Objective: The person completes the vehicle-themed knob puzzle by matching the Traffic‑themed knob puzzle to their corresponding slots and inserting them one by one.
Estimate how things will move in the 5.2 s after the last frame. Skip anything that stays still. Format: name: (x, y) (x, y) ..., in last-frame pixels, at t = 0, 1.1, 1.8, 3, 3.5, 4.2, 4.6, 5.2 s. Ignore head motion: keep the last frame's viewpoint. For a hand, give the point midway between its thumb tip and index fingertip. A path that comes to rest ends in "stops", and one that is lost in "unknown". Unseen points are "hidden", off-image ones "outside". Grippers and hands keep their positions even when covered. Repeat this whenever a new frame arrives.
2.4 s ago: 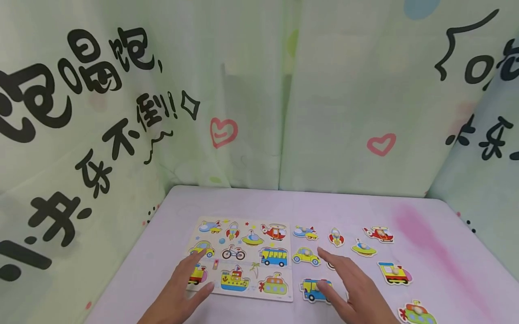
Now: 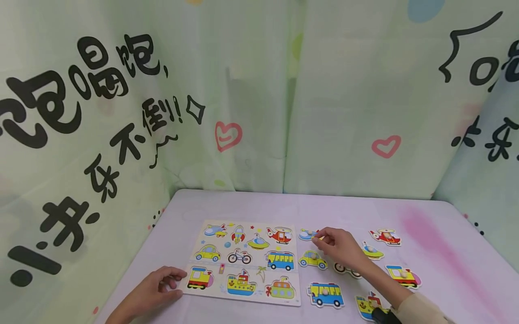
blue airplane puzzle piece: (309, 236) (308, 235) (306, 230) (255, 232) (230, 234) (214, 226) (212, 227) (211, 230)
right hand: (319, 239) (315, 232) (313, 228) (262, 232) (241, 233) (223, 224) stops

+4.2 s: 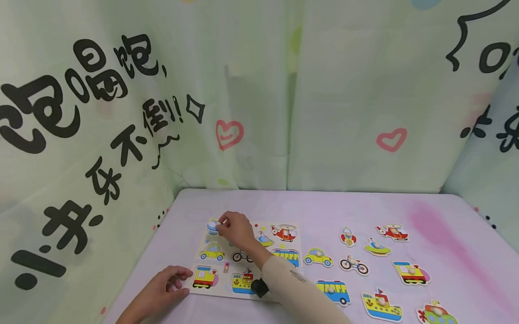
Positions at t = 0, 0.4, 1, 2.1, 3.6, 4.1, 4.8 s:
right hand: (226, 223) (225, 222) (223, 224) (221, 220) (252, 250) (287, 246) (318, 244)

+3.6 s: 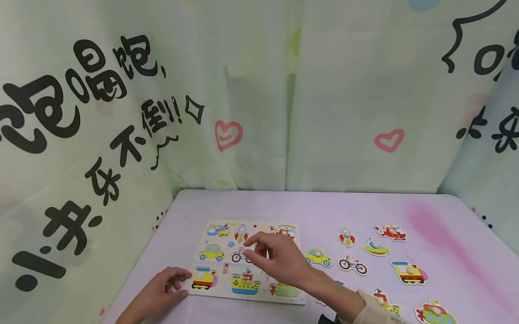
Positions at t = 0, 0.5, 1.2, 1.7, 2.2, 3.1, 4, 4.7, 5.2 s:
rocket puzzle piece: (346, 238) (346, 238) (346, 238) (346, 238) (346, 237) (345, 236) (345, 236) (339, 229) (326, 232)
right hand: (252, 250) (287, 246) (317, 243) (325, 246) (338, 241) (349, 236) (349, 233) (344, 226) (329, 228)

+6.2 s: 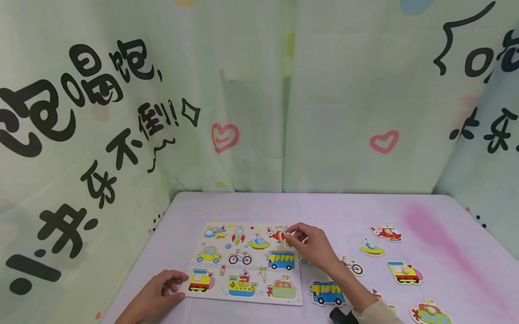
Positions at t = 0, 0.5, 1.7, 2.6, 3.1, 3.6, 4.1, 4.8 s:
rocket puzzle piece: (287, 237) (270, 236) (246, 239) (237, 238) stops
right hand: (292, 233) (276, 234) (253, 235) (245, 232) (244, 232) (243, 233) (242, 233) (244, 226)

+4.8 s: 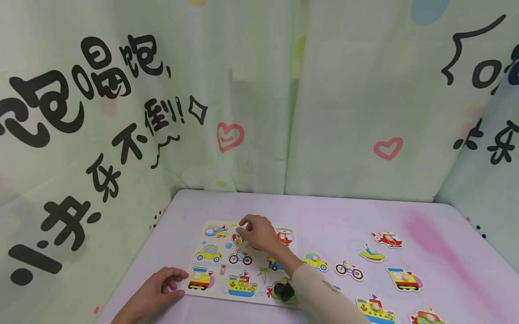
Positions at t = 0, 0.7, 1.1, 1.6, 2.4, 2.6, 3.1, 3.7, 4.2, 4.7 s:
right hand: (246, 226) (259, 223) (275, 223) (304, 227) (354, 236) (364, 240) (373, 246) stops

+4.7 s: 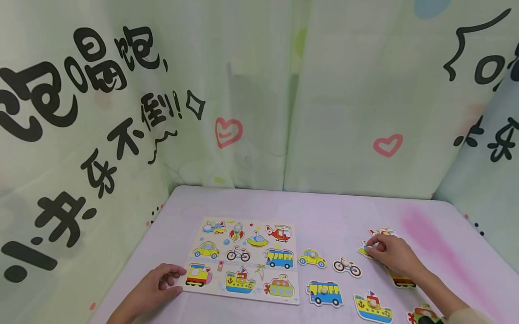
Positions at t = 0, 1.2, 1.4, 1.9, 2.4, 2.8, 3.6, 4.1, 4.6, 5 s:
yellow flying saucer puzzle piece: (367, 250) (368, 250) (362, 248) (345, 243) (328, 247) (316, 246) (292, 250) (278, 249) (270, 245) (261, 242)
right hand: (371, 246) (371, 246) (366, 245) (348, 238) (332, 242) (321, 240) (296, 244) (284, 244) (275, 239) (268, 237)

